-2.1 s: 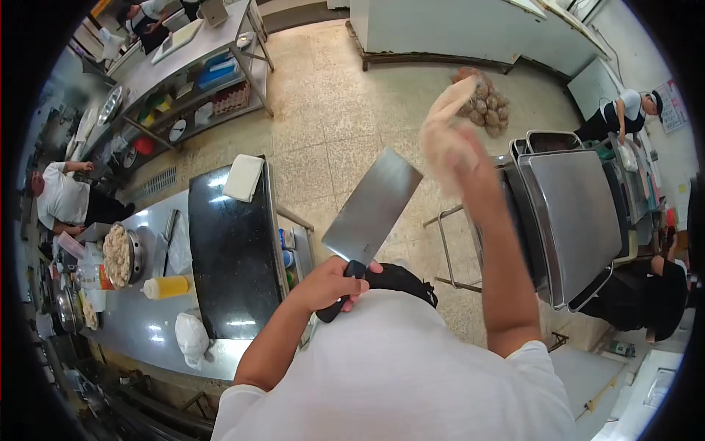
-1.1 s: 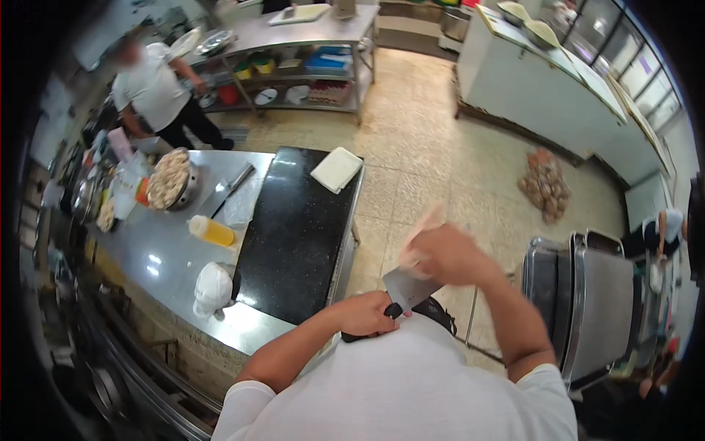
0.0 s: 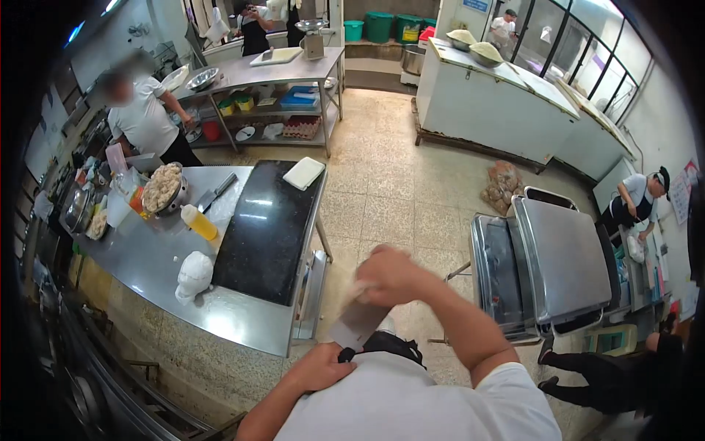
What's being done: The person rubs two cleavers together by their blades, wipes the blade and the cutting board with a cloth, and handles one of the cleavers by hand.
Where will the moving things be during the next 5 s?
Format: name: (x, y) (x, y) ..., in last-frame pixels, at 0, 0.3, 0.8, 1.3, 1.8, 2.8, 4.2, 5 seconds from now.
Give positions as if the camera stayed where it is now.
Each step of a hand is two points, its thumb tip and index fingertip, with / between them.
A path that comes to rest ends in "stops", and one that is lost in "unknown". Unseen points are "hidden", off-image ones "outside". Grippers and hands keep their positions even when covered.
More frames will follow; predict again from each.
steel cleaver with black handle: (361, 318) (374, 326) (332, 363) (341, 355) (351, 328) (366, 253) (337, 186) (291, 174)
beige wiping cloth: (363, 287) (369, 321) (305, 344) (333, 333) (357, 281) (402, 221) (347, 167) (332, 150)
left hand: (354, 367)/(354, 354) (338, 396)/(340, 383) (321, 404)/(324, 390) (328, 397)/(331, 385) (345, 375)/(349, 363) (358, 301)/(348, 290) (334, 226)/(336, 209) (307, 195)/(309, 198)
right hand: (364, 301)/(364, 292) (326, 358)/(327, 350) (317, 362)/(321, 354) (337, 343)/(337, 334) (363, 281)/(368, 277) (397, 205)/(392, 204) (346, 149)/(338, 152) (333, 131)/(322, 137)

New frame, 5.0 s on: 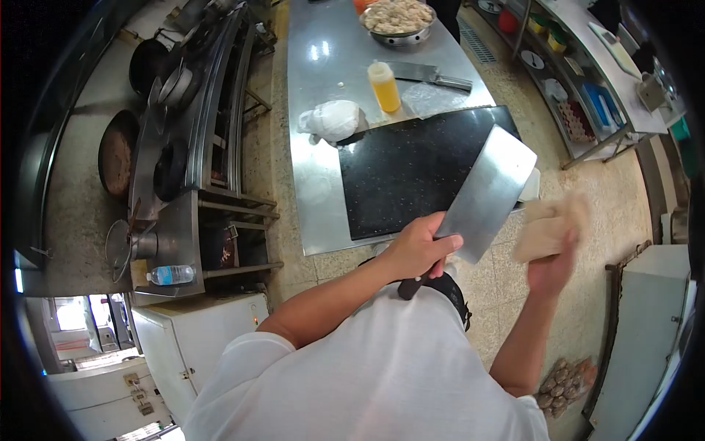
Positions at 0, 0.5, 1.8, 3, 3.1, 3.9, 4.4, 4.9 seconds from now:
steel cleaver with black handle: (485, 198) (332, 167) (254, 204) (367, 190) (385, 200) (408, 196) (399, 200) (411, 186)
beige wiping cloth: (550, 227) (434, 236) (334, 232) (443, 322) (459, 382) outside hidden hidden
left hand: (461, 242)/(462, 240) (311, 204)/(320, 203) (250, 227)/(257, 231) (338, 215)/(347, 210) (353, 223)/(361, 219) (381, 227)/(381, 225) (399, 243)/(399, 242) (419, 228)/(418, 227)
right hand: (573, 229)/(562, 208) (397, 244)/(417, 219) (321, 248)/(318, 227) (427, 340)/(449, 329) (440, 397)/(462, 395) (414, 313)/(420, 311) (511, 355)/(513, 354) (512, 339)/(513, 333)

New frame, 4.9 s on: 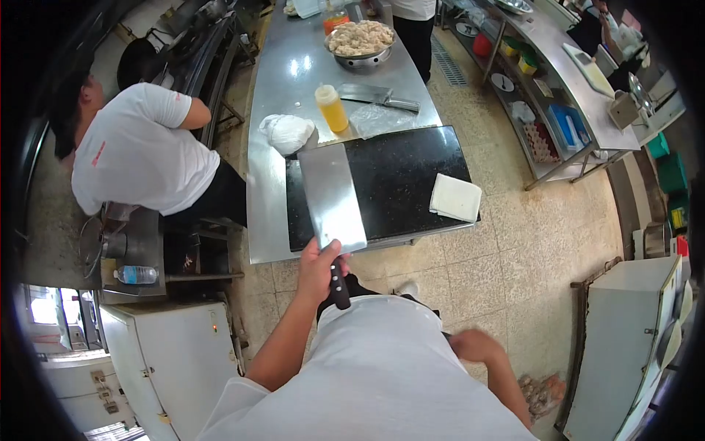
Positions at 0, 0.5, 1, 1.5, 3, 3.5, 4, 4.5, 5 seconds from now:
steel cleaver with black handle: (333, 202) (428, 188) (392, 195) (395, 196) (362, 206) (402, 202) (299, 235) (301, 260) (343, 226)
left hand: (337, 241)/(339, 240) (410, 234)/(418, 211) (368, 233)/(364, 237) (377, 207)/(373, 215) (315, 224)/(315, 220) (267, 283)/(268, 291) (309, 277)/(315, 277) (274, 249)/(274, 258) (265, 307)/(265, 314)
right hand: (448, 355)/(450, 349) (395, 246)/(414, 221) (397, 244)/(393, 251) (409, 241)/(405, 244) (366, 269)/(365, 269) (406, 229)/(415, 221) (312, 266)/(319, 256) (323, 293)/(327, 285) (354, 259)/(362, 249)

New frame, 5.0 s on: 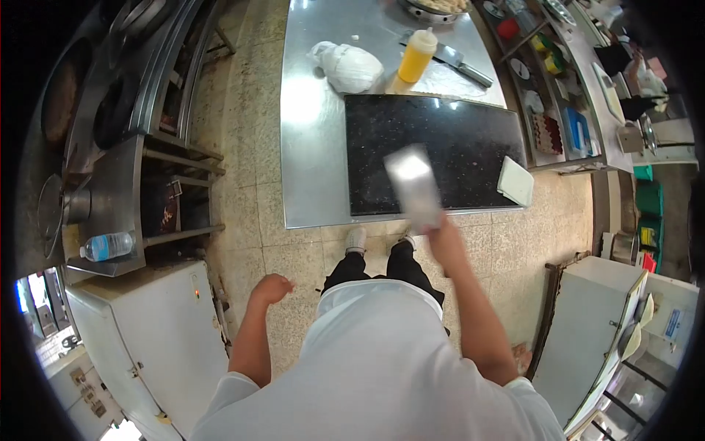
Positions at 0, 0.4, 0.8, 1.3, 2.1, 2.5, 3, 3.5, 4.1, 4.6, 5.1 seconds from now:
steel cleaver with black handle: (415, 191) (458, 181) (408, 199) (447, 213) (430, 201) (422, 203) (427, 197) (442, 193) (412, 189) (420, 192) (405, 211)
left hand: (292, 279)/(289, 286) (320, 265)/(326, 266) (446, 235)/(446, 225) (479, 225)/(467, 223) (464, 204)/(450, 205) (458, 204)/(444, 206) (461, 202)/(448, 205) (472, 195)/(461, 197) (447, 184)/(437, 189) (454, 192)/(441, 195) (436, 213)/(424, 215)
right hand: (428, 230)/(434, 219) (461, 212)/(469, 202) (419, 249)/(425, 235) (449, 256)/(469, 231) (442, 240)/(453, 219) (441, 245)/(454, 215) (444, 242)/(450, 223) (459, 233)/(464, 222) (436, 226)/(443, 213) (435, 233)/(447, 213) (423, 252)/(432, 235)

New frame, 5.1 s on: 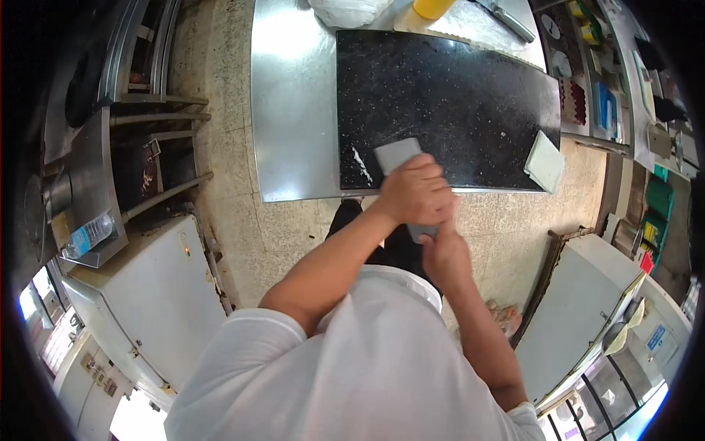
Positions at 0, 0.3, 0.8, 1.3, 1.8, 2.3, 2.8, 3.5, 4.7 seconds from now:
steel cleaver with black handle: (411, 187) (475, 205) (454, 203) (452, 190) (391, 161) (424, 162) (326, 223) (386, 180) (332, 180)
left hand: (451, 199)/(435, 199) (500, 229)/(493, 222) (491, 223)/(478, 219) (491, 211)/(478, 207) (440, 162)/(425, 167) (469, 170)/(451, 173) (323, 182)/(316, 189) (339, 173)/(331, 142) (344, 225)/(339, 228)
right hand: (427, 238)/(440, 218) (468, 250)/(491, 228) (452, 252)/(473, 232) (453, 243)/(477, 216) (421, 214)/(433, 192) (442, 219)/(458, 188) (356, 240)/(355, 221) (401, 222)/(411, 206) (366, 228)/(373, 211)

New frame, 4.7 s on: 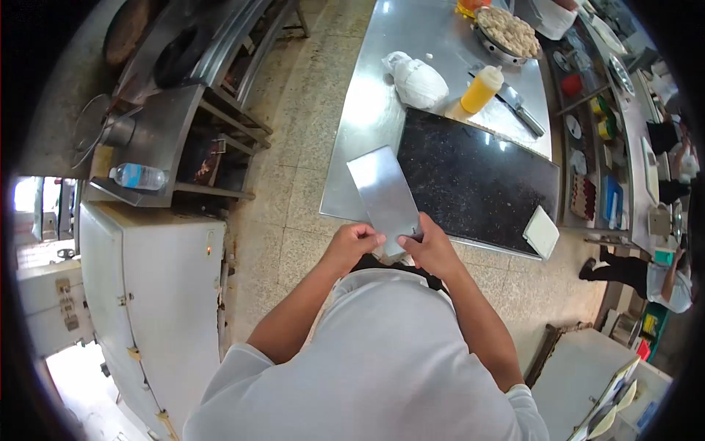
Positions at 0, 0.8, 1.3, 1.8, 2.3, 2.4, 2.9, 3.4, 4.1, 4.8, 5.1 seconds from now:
steel cleaver with black handle: (386, 201) (362, 194) (473, 247) (484, 228) (490, 247) (493, 230) (368, 162) (357, 189) (458, 221) (559, 203) (532, 235)
left hand: (383, 239)/(378, 242) (356, 146)/(352, 115) (357, 220)/(379, 199) (381, 129)/(387, 109) (302, 215)/(305, 215) (308, 201)/(309, 201) (348, 196)/(337, 199) (330, 104)/(331, 108) (386, 138)/(422, 139) (396, 196)/(391, 218) (396, 206)/(392, 224)
right hand: (400, 240)/(407, 231) (381, 234)/(376, 208) (450, 283)/(461, 274) (467, 246)/(478, 250) (468, 264)/(477, 268) (474, 246)/(488, 251) (361, 200)/(373, 195) (373, 235)/(382, 223) (478, 258)/(482, 256) (554, 237)/(554, 240) (529, 256)/(527, 264)

